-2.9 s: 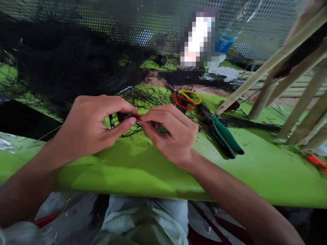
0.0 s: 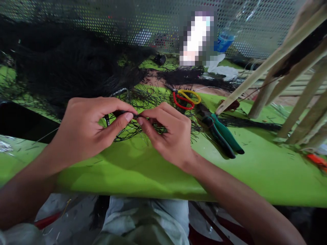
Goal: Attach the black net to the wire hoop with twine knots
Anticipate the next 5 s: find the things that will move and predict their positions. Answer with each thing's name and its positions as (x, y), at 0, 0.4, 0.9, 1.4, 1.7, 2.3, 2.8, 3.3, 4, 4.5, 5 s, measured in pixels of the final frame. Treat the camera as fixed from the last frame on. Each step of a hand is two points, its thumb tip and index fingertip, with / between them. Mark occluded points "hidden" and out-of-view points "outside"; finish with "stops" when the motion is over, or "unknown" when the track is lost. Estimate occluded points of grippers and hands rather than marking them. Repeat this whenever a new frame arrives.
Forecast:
wire hoop with black net: (125, 119) (124, 118) (126, 121) (126, 121) (127, 122) (128, 120) (132, 118) (132, 119) (132, 119) (133, 119) (130, 119)
red twine: (136, 116) (137, 115) (138, 118) (141, 119) (144, 120) (158, 122) (141, 131) (126, 130) (133, 128) (139, 120) (134, 123)
left hand: (131, 113)/(136, 114) (130, 114)/(132, 113) (133, 118)/(134, 117) (131, 117)/(134, 118) (132, 118)/(135, 119) (132, 119)/(132, 116) (127, 128)/(125, 133) (120, 124)/(125, 117) (132, 124)/(136, 102) (131, 121)/(133, 118) (130, 119)/(136, 111)
right hand: (140, 117)/(138, 119) (144, 112)/(141, 113) (145, 119)/(136, 118) (149, 119)/(144, 120) (148, 118)/(152, 118) (195, 94)/(200, 102) (148, 133)/(142, 127) (149, 129)/(146, 132) (156, 121)/(151, 125) (155, 118)/(151, 114) (155, 126)/(140, 122)

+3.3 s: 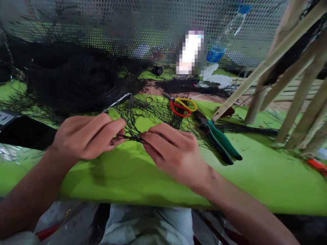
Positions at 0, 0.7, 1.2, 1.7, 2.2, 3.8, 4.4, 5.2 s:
wire hoop with black net: (130, 128) (131, 128) (132, 128) (129, 128) (130, 131) (131, 130) (126, 120) (99, 77)
red twine: (125, 138) (132, 137) (137, 128) (132, 132) (133, 137) (155, 128) (168, 107) (137, 160)
left hand: (120, 132)/(124, 127) (131, 133)/(134, 113) (130, 130)/(132, 127) (129, 128)/(134, 121) (131, 134)/(134, 126) (131, 135)/(134, 124) (118, 115)/(125, 95) (69, 50)/(67, 22)
right hand: (147, 137)/(143, 140) (153, 130)/(148, 133) (152, 126)/(148, 122) (152, 134)/(138, 131) (147, 133)/(144, 137) (176, 118)/(172, 122) (239, 71)/(240, 74) (234, 188)/(183, 142)

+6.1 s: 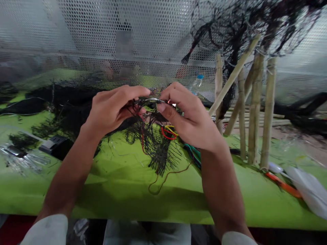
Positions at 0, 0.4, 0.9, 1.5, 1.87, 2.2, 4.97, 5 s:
wire hoop with black net: (151, 122) (150, 134) (155, 131) (142, 143) (140, 148) stops
red twine: (152, 184) (133, 191) (132, 192) (135, 186) (147, 175) (150, 175) hidden hidden
left hand: (143, 107)/(151, 93) (139, 114)/(151, 97) (143, 115)/(150, 105) (141, 137)/(140, 126) (140, 139)/(144, 134) (139, 136)/(142, 133) (127, 143)/(129, 144) (127, 143)/(128, 144)
right hand: (155, 104)/(161, 114) (147, 135)/(172, 126) (153, 124)/(171, 118) (155, 142)/(154, 145) (148, 146)/(149, 147) (149, 147)/(148, 152) unknown

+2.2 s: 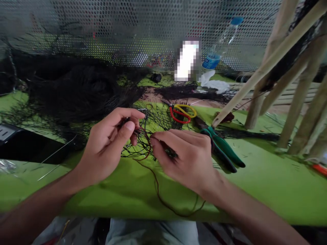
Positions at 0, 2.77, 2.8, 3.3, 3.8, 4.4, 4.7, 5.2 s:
wire hoop with black net: (142, 140) (142, 139) (142, 140) (141, 142) (145, 146) (145, 152) (144, 154) (142, 157)
red twine: (157, 187) hidden hidden hidden (168, 151) (153, 137) (151, 138) (145, 142)
left hand: (136, 123)/(142, 117) (122, 131)/(124, 133) (122, 131)/(124, 132) (122, 128)/(123, 130) (133, 126)/(134, 127) (137, 136)/(143, 137) (140, 137)/(146, 139) (137, 138)/(148, 136)

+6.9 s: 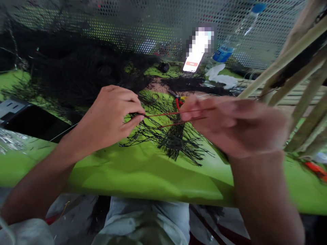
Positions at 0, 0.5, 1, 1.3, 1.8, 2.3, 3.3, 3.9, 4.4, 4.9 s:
wire hoop with black net: (144, 131) (140, 128) (144, 128) (150, 138) (157, 145) (156, 141) (153, 152) (142, 155) (143, 146) (143, 148)
red twine: (169, 116) (164, 121) (159, 125) (157, 127) (158, 114) (161, 113) (157, 118) (155, 120) (151, 128) (152, 131)
left hand: (145, 114)/(144, 118) (140, 113)/(140, 114) (141, 111)/(142, 112) (146, 118)/(151, 121) (149, 144)/(155, 141) (148, 143)/(145, 139) (140, 175)/(145, 168) unknown

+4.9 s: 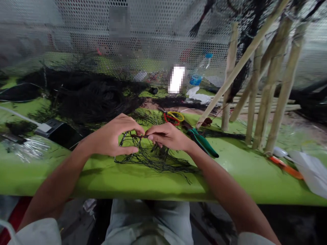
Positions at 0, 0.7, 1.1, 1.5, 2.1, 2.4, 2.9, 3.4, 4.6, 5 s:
left hand: (139, 148)/(144, 135) (140, 138)/(145, 134) (138, 136)/(145, 135) (139, 135)/(143, 135) (140, 133)/(145, 133) (140, 134)/(145, 132) (140, 136)/(146, 130) (140, 135)/(146, 129) (140, 134)/(143, 137) (139, 133)/(142, 136)
right hand: (148, 138)/(146, 140) (149, 137)/(149, 138) (154, 135)/(152, 138) (146, 141)/(144, 143) (144, 139)/(141, 142) (143, 139)/(141, 141) (144, 137)/(144, 141) (145, 138)/(141, 140) (147, 141)/(149, 142) (156, 137)/(156, 132)

